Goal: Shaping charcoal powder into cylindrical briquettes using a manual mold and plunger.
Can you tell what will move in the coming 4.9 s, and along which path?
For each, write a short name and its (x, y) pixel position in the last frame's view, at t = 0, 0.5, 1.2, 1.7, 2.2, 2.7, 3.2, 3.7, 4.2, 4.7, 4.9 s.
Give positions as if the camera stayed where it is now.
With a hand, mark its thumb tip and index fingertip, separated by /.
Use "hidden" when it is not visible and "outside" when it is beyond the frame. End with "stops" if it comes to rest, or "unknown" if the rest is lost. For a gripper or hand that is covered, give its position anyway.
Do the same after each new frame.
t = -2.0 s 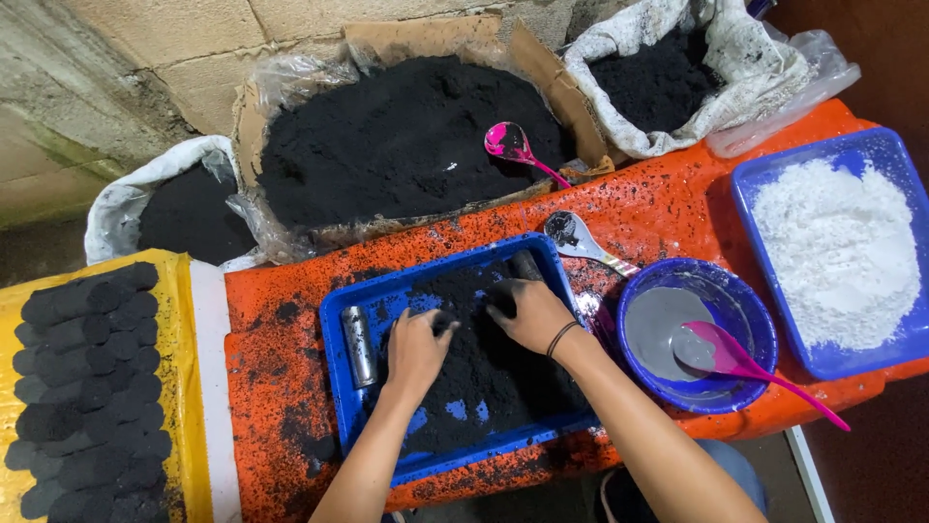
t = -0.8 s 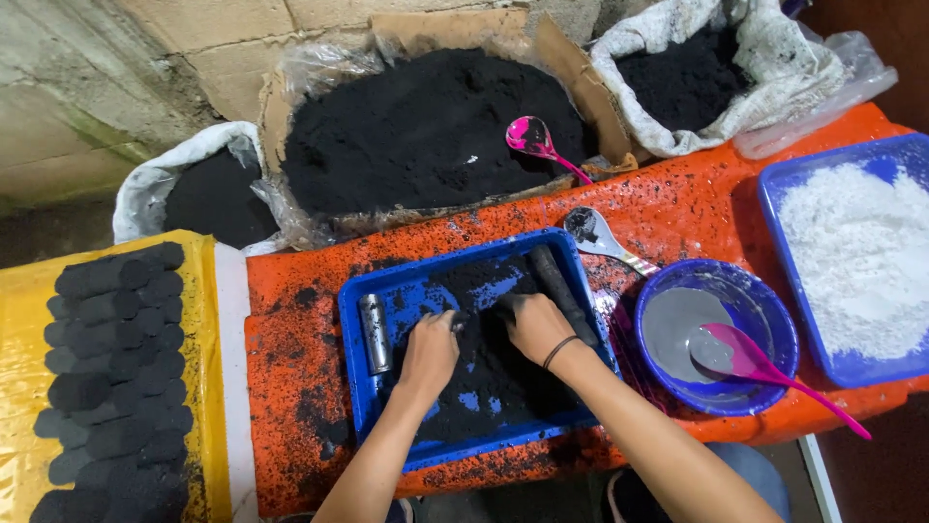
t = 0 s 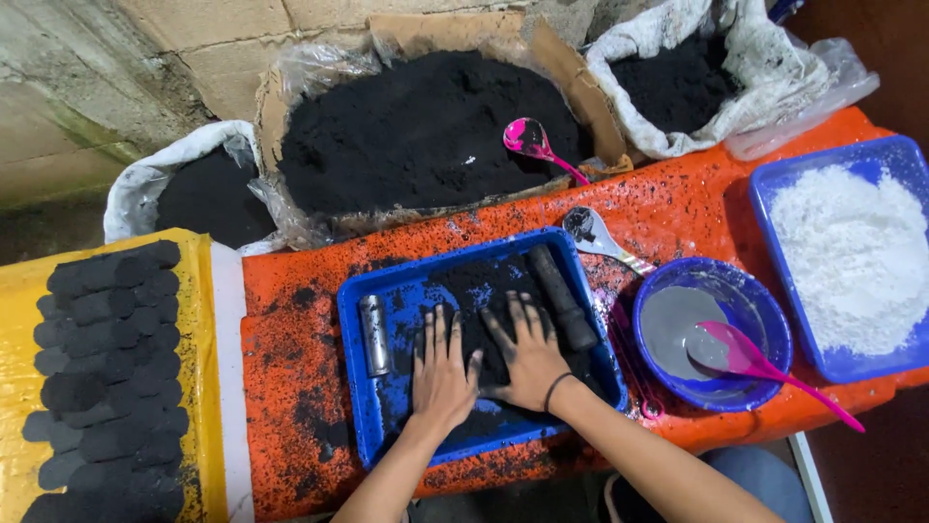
damp black charcoal mixture: (486, 353) (497, 350) (498, 352) (509, 343) (513, 353) (516, 353) (509, 344) (505, 350) (503, 354) (489, 353) (478, 352)
left hand: (475, 353)/(459, 317) (486, 332)/(492, 304) (491, 333)/(497, 308) (503, 336)/(493, 312) (505, 384)/(507, 356) (499, 354)/(502, 349) (499, 358)/(497, 337) (485, 362)/(490, 335) (484, 372)/(482, 348) (467, 353)/(466, 338) (446, 338)/(446, 321)
right hand: (478, 392)/(486, 313) (504, 359)/(492, 331) (508, 344)/(499, 335) (519, 328)/(522, 330) (515, 319)/(525, 320) (529, 329)/(537, 328) (527, 371)/(536, 373) (524, 361)/(530, 334) (530, 355)/(539, 360) (508, 322)/(511, 309) (468, 369)/(477, 294)

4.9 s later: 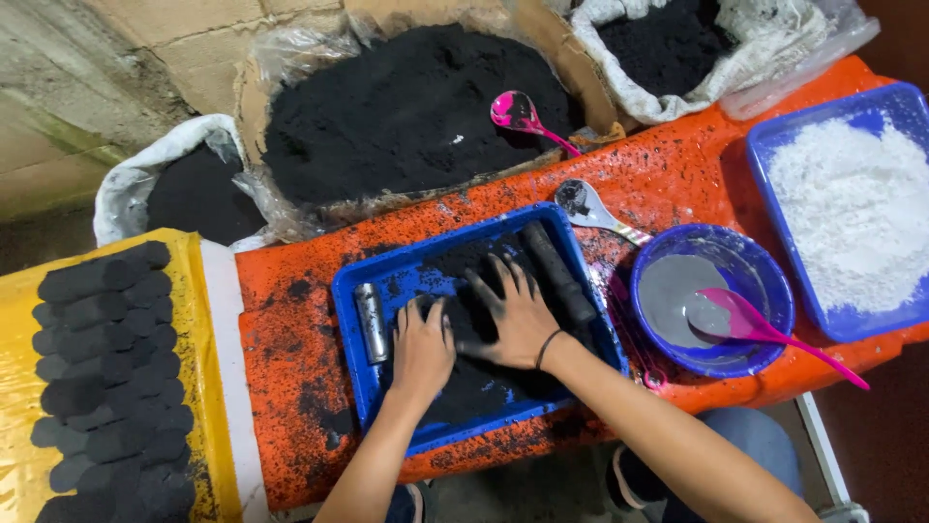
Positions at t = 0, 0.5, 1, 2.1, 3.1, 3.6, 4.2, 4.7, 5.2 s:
silver metal tube mold: (372, 323) (372, 323) (372, 323) (372, 323) (424, 308) (386, 289) (393, 293) (390, 294) (439, 317)
damp black charcoal mixture: (478, 333) (478, 344) (484, 345) (472, 341) (495, 351) (499, 322) (523, 326) (513, 310) (507, 340)
left hand: (445, 321)/(444, 304) (465, 347)/(463, 306) (461, 328)/(466, 304) (450, 305)/(425, 282) (449, 321)/(438, 293) (418, 298)/(398, 277) (423, 302)/(405, 281) (424, 302)/(405, 283) (464, 323)/(455, 310)
right hand: (468, 351)/(473, 276) (480, 341)/(466, 318) (494, 316)/(486, 287) (473, 356)/(461, 323) (483, 349)/(477, 312) (416, 405)/(414, 382) (478, 313)/(468, 278) (445, 365)/(453, 308) (473, 347)/(473, 278)

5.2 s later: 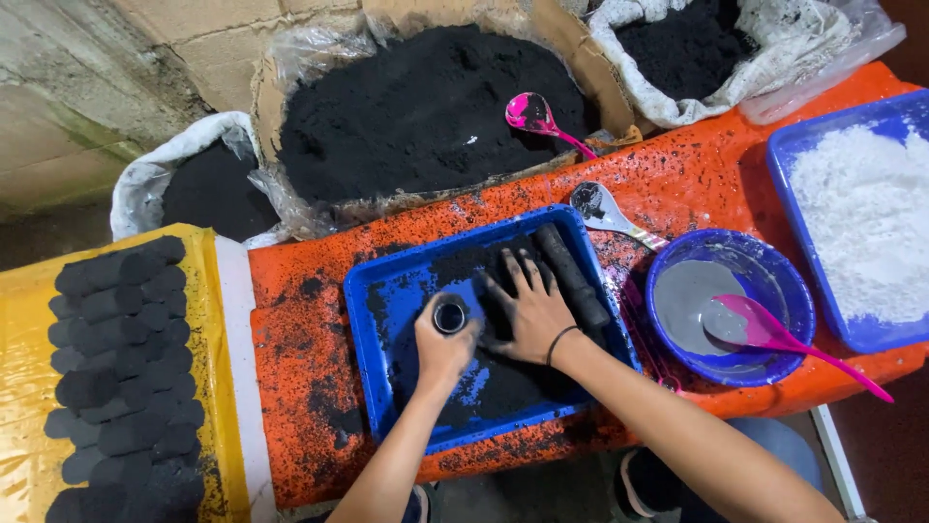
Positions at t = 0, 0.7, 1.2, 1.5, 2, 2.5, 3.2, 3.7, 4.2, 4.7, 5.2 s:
damp black charcoal mixture: (518, 341) (513, 343) (521, 337) (524, 332) (506, 356) (513, 352) (522, 326) (507, 364) (500, 347) (504, 354) (503, 372)
left hand: (475, 323)/(466, 310) (483, 326)/(478, 318) (480, 312)/(484, 322) (477, 310)/(481, 317) (482, 320)/(478, 314) (484, 317)/(478, 317) (472, 308)/(483, 320) (482, 320)/(475, 317) (486, 321)/(478, 321) (472, 325)/(469, 326) (480, 316)/(479, 321)
right hand: (484, 347)/(484, 277) (500, 307)/(500, 299) (445, 276)/(443, 286) (437, 285)/(443, 300) (487, 286)/(476, 283) (498, 361)/(492, 318) (453, 262)/(451, 301) (457, 302)/(443, 294) (510, 355)/(492, 325) (480, 305)/(474, 301) (469, 319)/(462, 309)

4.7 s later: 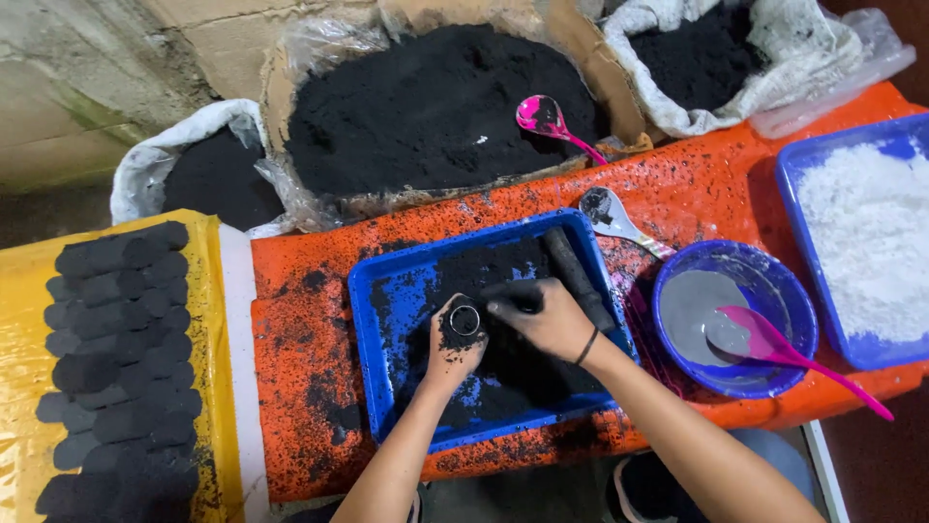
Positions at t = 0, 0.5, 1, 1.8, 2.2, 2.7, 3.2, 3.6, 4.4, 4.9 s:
black cylindrical plunger: (576, 278) (576, 278) (576, 278) (576, 278) (570, 267) (556, 278) (497, 290) (473, 291) (440, 308) (431, 324)
left hand: (478, 325)/(475, 326) (487, 317)/(486, 322) (483, 319)/(483, 322) (475, 322)/(480, 319) (487, 328)/(482, 316) (486, 329)/(483, 317) (485, 326)/(484, 314) (488, 316)/(488, 311) (493, 322)/(497, 300) (486, 324)/(485, 300)
right hand: (490, 305)/(484, 301) (478, 319)/(471, 309) (471, 319)/(471, 310) (487, 313)/(488, 303) (576, 306)/(593, 270) (586, 311)/(605, 285) (489, 269)/(499, 255) (453, 281)/(460, 269) (417, 320)/(431, 294) (411, 345)/(415, 330)

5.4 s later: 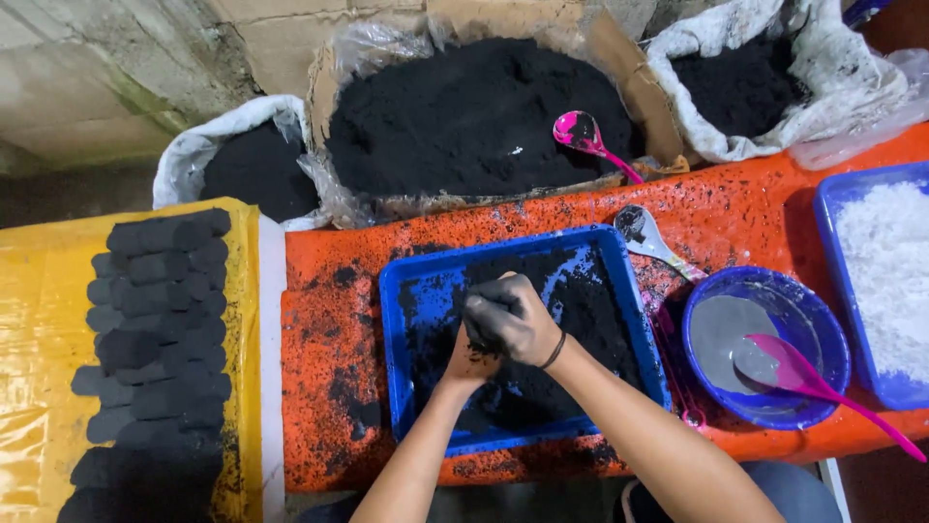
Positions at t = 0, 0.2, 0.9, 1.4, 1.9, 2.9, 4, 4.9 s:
black cylindrical plunger: (489, 312) (490, 308) (490, 311) (486, 307) (485, 307) (539, 325) (510, 340) (510, 341)
left hand: (475, 336)/(473, 311) (469, 338)/(466, 310) (499, 338)/(492, 299) (444, 326)/(444, 308) (536, 373)/(518, 300) (527, 369)/(523, 321) (512, 356)/(515, 342) (522, 346)/(507, 363)
right hand: (465, 296)/(481, 341) (471, 293)/(482, 336) (472, 292)/(486, 336) (466, 290)/(486, 337) (454, 297)/(459, 331) (521, 316)/(523, 344) (529, 354)/(536, 340) (523, 337)/(540, 333)

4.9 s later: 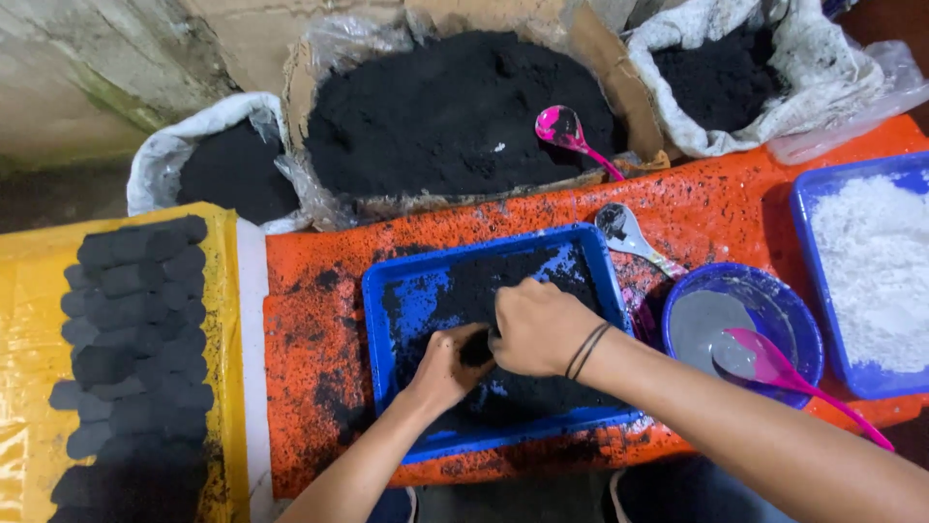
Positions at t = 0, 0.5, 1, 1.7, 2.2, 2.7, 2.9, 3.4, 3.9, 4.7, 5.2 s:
silver metal tube mold: (473, 352) (478, 349) (467, 338) (464, 339) hidden hidden hidden hidden hidden (521, 313) (463, 340)
black cylindrical plunger: (489, 343) (498, 342) (484, 328) (483, 332) (483, 335) (482, 337) (483, 342) hidden hidden (600, 336) (521, 399)
left hand: (504, 345)/(489, 362) (494, 348)/(502, 345) (489, 344)/(486, 344) (497, 340)/(489, 344) (497, 350)/(492, 344) (484, 354)/(479, 355) (489, 356)/(479, 361) (495, 358)/(491, 353) (486, 356)/(486, 339) (518, 329)/(476, 299) (462, 303)/(456, 309)
right hand: (502, 338)/(520, 333) (524, 350)/(533, 344) (503, 319)/(509, 316) (495, 322)/(504, 319) (499, 319)/(512, 324) (494, 339)/(507, 330) (499, 342)/(508, 336) (495, 326)/(506, 326) (491, 342)/(505, 334) (606, 342)/(594, 343) (510, 418)/(515, 397)

